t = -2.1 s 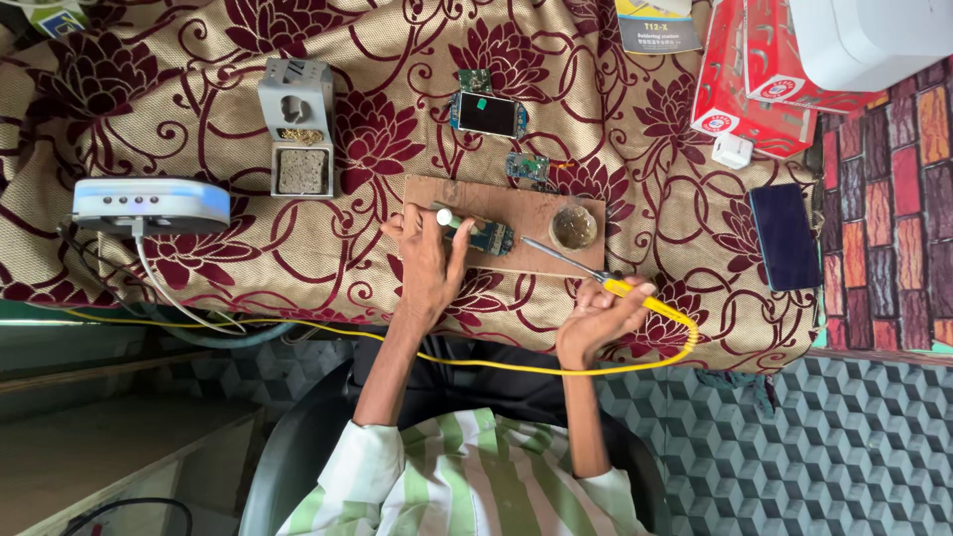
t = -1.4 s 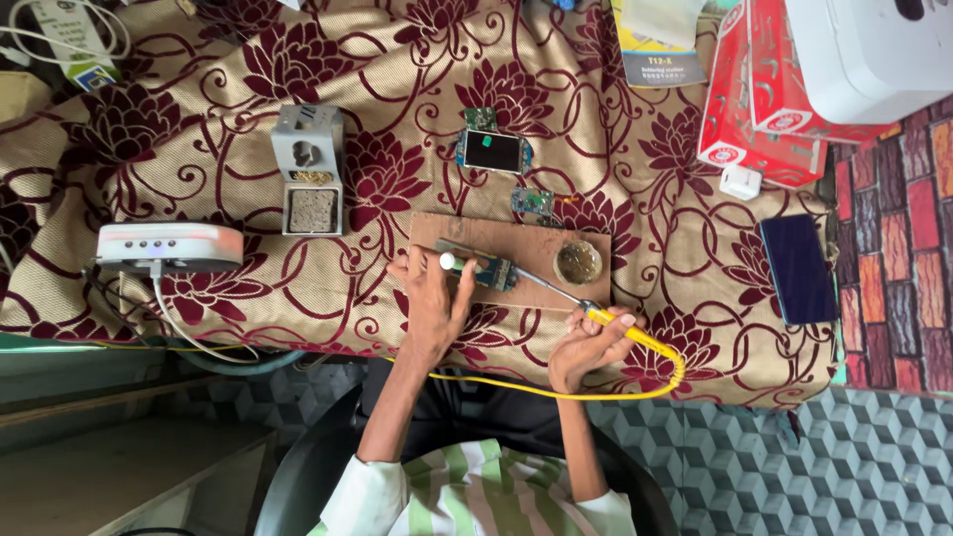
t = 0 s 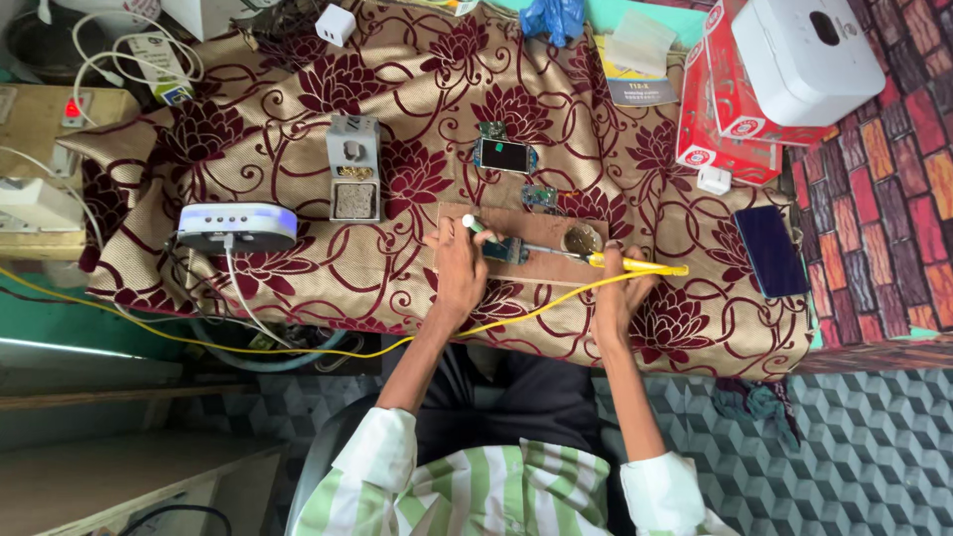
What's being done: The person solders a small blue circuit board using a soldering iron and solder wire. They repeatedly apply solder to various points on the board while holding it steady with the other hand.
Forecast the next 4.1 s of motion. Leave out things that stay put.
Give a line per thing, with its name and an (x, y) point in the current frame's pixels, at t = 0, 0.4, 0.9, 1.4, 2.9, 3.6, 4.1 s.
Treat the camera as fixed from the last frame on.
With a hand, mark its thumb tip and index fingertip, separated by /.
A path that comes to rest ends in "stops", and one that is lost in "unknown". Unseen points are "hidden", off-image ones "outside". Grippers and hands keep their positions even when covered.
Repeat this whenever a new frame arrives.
yellow soldering iron: (596, 261) (587, 250) (584, 252) (592, 269) (586, 285) (582, 287) (576, 247)
right hand: (614, 250)/(622, 266) (596, 235)/(604, 261) (595, 232)/(599, 258) (614, 253)/(611, 272) (605, 282)/(595, 296) (601, 286)/(592, 293) (590, 242)/(594, 242)

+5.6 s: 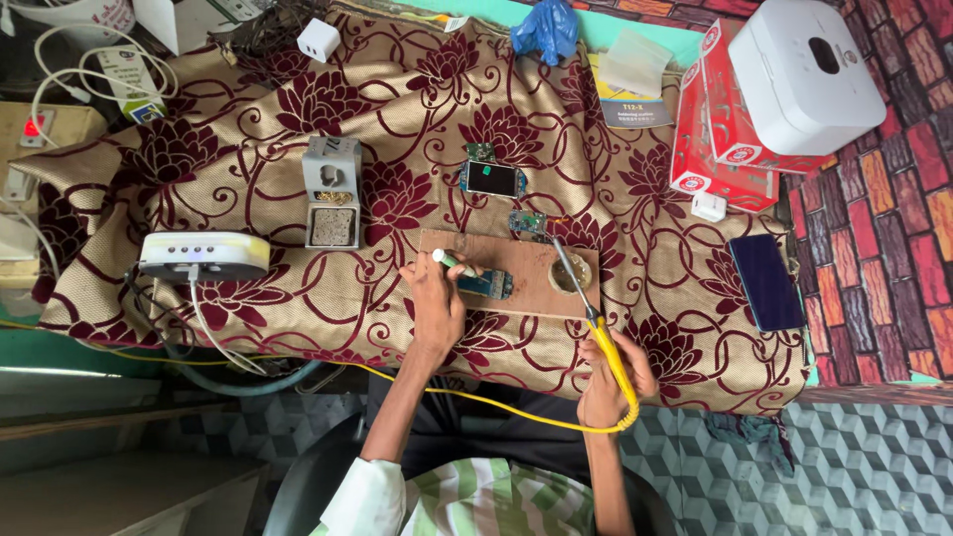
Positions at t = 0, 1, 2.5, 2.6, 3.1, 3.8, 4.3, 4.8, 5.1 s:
yellow soldering iron: (597, 326) (584, 316) (578, 308) (573, 306) (595, 309) (582, 303) (577, 298) stops
right hand: (596, 346)/(613, 332) (618, 318)/(599, 317) (606, 306)/(592, 304) (599, 313)/(591, 307) (634, 307)/(609, 310) (618, 294)/(599, 301) (604, 295)/(596, 297) (606, 287)/(600, 309) (600, 288)/(597, 314)

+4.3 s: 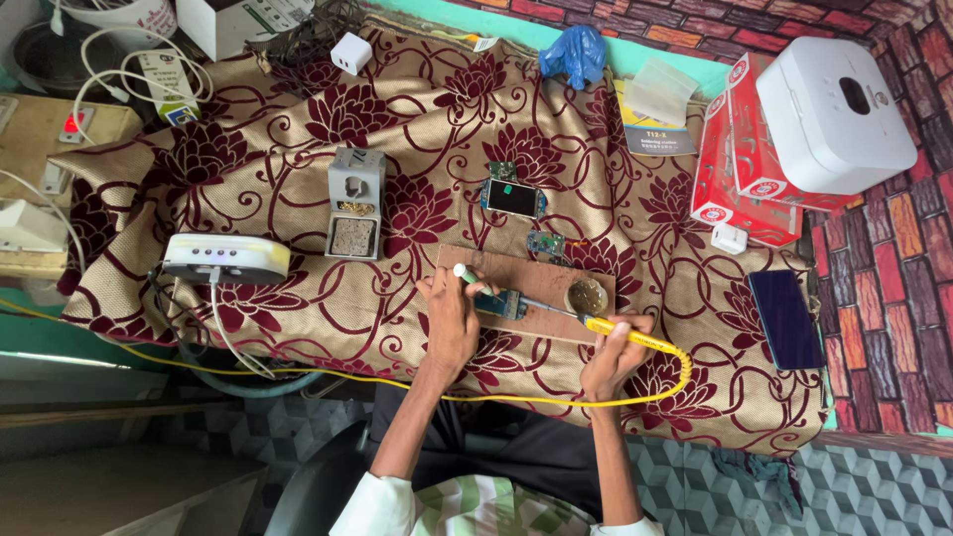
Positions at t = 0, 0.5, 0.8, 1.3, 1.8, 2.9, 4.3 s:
yellow soldering iron: (593, 323) (596, 321) (592, 320) (598, 334) (598, 335) (604, 320) (654, 352)
right hand: (621, 323)/(612, 323) (623, 314)/(616, 336) (617, 315)/(613, 341) (626, 330)/(617, 349) (627, 329)/(616, 349) (637, 311)/(619, 331) (680, 367)/(671, 371)

